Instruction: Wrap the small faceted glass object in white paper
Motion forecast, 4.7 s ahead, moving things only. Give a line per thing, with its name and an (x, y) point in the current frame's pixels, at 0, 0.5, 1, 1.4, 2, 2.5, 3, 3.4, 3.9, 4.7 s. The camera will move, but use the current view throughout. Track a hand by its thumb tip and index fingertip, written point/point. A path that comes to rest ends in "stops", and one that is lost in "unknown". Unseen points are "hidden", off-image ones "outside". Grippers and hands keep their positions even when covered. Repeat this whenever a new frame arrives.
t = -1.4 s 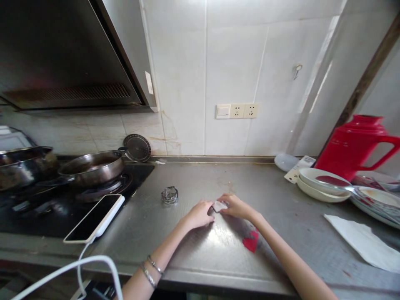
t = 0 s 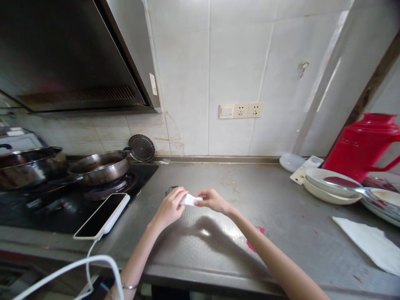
small faceted clear glass: (171, 192) (171, 192) (171, 192) (172, 192) (174, 190) (215, 187) (235, 192) (234, 193) (234, 193) (235, 197)
small folded white paper: (191, 200) (175, 208) (174, 203) (174, 202) (174, 200) (212, 197) (231, 201) (231, 203) stops
left hand: (181, 204)/(189, 194) (170, 215)/(168, 216) (166, 202)/(165, 197) (173, 208)/(169, 186) (175, 203)/(175, 188) (212, 201)/(210, 185) (230, 207)/(228, 191) (230, 209)/(227, 192) (230, 208)/(228, 193) (222, 208)/(219, 185)
right hand: (193, 204)/(193, 201) (184, 206)/(181, 201) (185, 202)/(182, 191) (176, 209)/(177, 184) (177, 205)/(177, 186) (215, 201)/(213, 182) (233, 207)/(230, 187) (231, 208)/(228, 190) (231, 208)/(228, 192) (240, 204)/(239, 203)

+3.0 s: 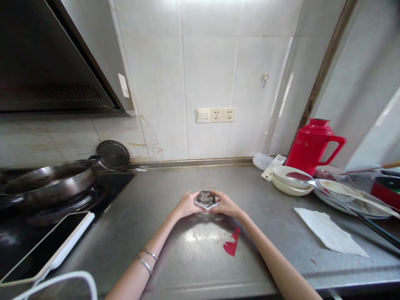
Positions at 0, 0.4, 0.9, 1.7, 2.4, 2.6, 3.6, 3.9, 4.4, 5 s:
small folded white paper: (207, 207) (206, 209) (206, 208) (206, 211) (207, 193) (207, 195) (217, 185) (220, 184) (212, 187) (203, 199)
left hand: (207, 213)/(205, 196) (207, 215)/(204, 197) (207, 214)/(205, 198) (199, 214)/(196, 191) (205, 199)/(204, 193) (204, 196)/(204, 198) (212, 217)/(205, 197) (211, 214)/(205, 197) (210, 208)/(201, 191) (212, 213)/(203, 190)
right hand: (209, 212)/(207, 192) (208, 214)/(205, 195) (208, 214)/(205, 197) (216, 209)/(216, 207) (212, 196)/(213, 198) (212, 196)/(212, 192) (220, 184)/(218, 183) (222, 183)/(220, 183) (216, 187)/(214, 187) (210, 209)/(205, 205)

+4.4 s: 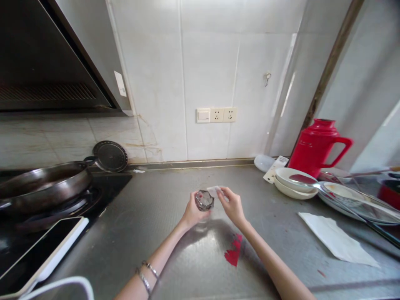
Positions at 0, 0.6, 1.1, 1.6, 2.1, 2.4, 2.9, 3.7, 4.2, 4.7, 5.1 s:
small faceted clear glass: (204, 200) (204, 204) (203, 204) (202, 203) (203, 206) (203, 204) (202, 204) (198, 201) (197, 199) stops
small folded white paper: (212, 191) (203, 204) (203, 205) (202, 202) (204, 207) (203, 206) (203, 205) (200, 201) (197, 198) (198, 202) (196, 199)
left hand: (210, 213)/(201, 195) (212, 219)/(203, 194) (214, 222)/(204, 195) (210, 218)/(201, 192) (213, 223)/(204, 194) (212, 220)/(203, 194) (212, 219)/(203, 193) (207, 214)/(199, 190) (204, 212)/(197, 188) (205, 213)/(198, 189) (204, 210)/(195, 187)
right hand: (217, 192)/(215, 191) (211, 216)/(204, 211) (205, 221)/(199, 215) (202, 215)/(201, 210) (202, 220)/(204, 219) (200, 217)/(201, 212) (199, 213)/(205, 211) (202, 210)/(197, 205) (200, 210)/(196, 209) (197, 209)/(196, 200) (195, 209)/(194, 210)

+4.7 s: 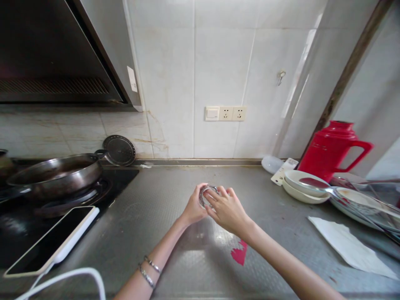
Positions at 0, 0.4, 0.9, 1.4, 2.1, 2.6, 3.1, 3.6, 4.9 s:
small faceted clear glass: (208, 196) (206, 194) (207, 196) (210, 199) (203, 190) (208, 195) (207, 199) (203, 198) (207, 203)
small folded white paper: (208, 198) (205, 195) (206, 197) (209, 200) (202, 192) (208, 198) (209, 198) (203, 197) (207, 203)
left hand: (213, 210)/(207, 186) (212, 207)/(204, 183) (213, 210)/(207, 186) (211, 213)/(210, 188) (210, 201)/(198, 181) (216, 209)/(207, 185) (199, 187)/(207, 192) (199, 188)/(208, 189) (201, 191)/(207, 189)
right hand: (206, 205)/(204, 196) (205, 205)/(203, 206) (219, 214)/(206, 207) (223, 200)/(215, 201) (214, 205)/(202, 199) (215, 205)/(212, 204) (215, 205)/(212, 206) (218, 210)/(205, 202) (217, 212)/(215, 213)

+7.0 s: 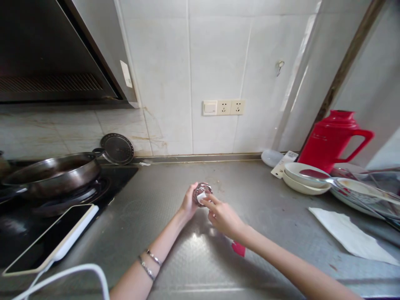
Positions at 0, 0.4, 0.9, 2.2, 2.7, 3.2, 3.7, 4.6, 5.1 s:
small faceted clear glass: (202, 194) (205, 193) (205, 203) (202, 200) (208, 197) (202, 189) (201, 202) (203, 192) (205, 205)
small folded white paper: (201, 197) (203, 194) (208, 202) (204, 202) (209, 197) (201, 189) (204, 205) (202, 191) (207, 206)
left hand: (198, 183)/(207, 186) (197, 182)/(207, 182) (201, 183)/(212, 195) (195, 180)/(205, 183) (204, 184)/(212, 192) (194, 181)/(204, 186) (197, 182)/(210, 192) (195, 181)/(205, 183) (204, 186)/(215, 197)
right hand: (213, 212)/(200, 204) (202, 206)/(200, 202) (215, 208)/(217, 209) (213, 206)/(210, 208) (219, 205)/(213, 206) (202, 202)/(197, 199) (213, 210)/(210, 212) (201, 202)/(198, 199) (215, 211)/(217, 213)

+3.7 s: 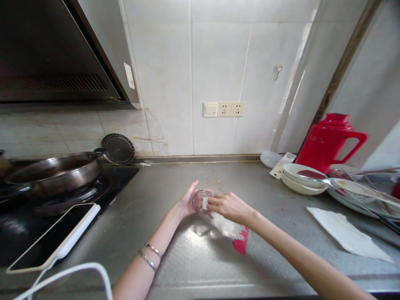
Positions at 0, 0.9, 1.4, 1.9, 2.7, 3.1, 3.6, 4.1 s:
small faceted clear glass: (202, 201) (205, 191) (206, 204) (205, 193) (204, 198) (206, 196) (201, 186) (204, 197)
small folded white paper: (205, 203) (203, 190) (208, 204) (202, 196) (205, 202) (208, 197) (198, 188) (204, 202)
left hand: (198, 182)/(211, 191) (196, 181)/(206, 183) (205, 185)/(215, 196) (199, 183)/(206, 184) (200, 182)/(209, 190) (204, 183)/(210, 187) (194, 179)/(202, 178) (199, 182)/(211, 188)
right hand: (214, 208)/(211, 210) (203, 201)/(200, 198) (216, 210)/(218, 211) (211, 209)/(201, 202) (214, 207)/(214, 209) (217, 202)/(213, 204) (198, 200)/(197, 197) (214, 206)/(211, 207)

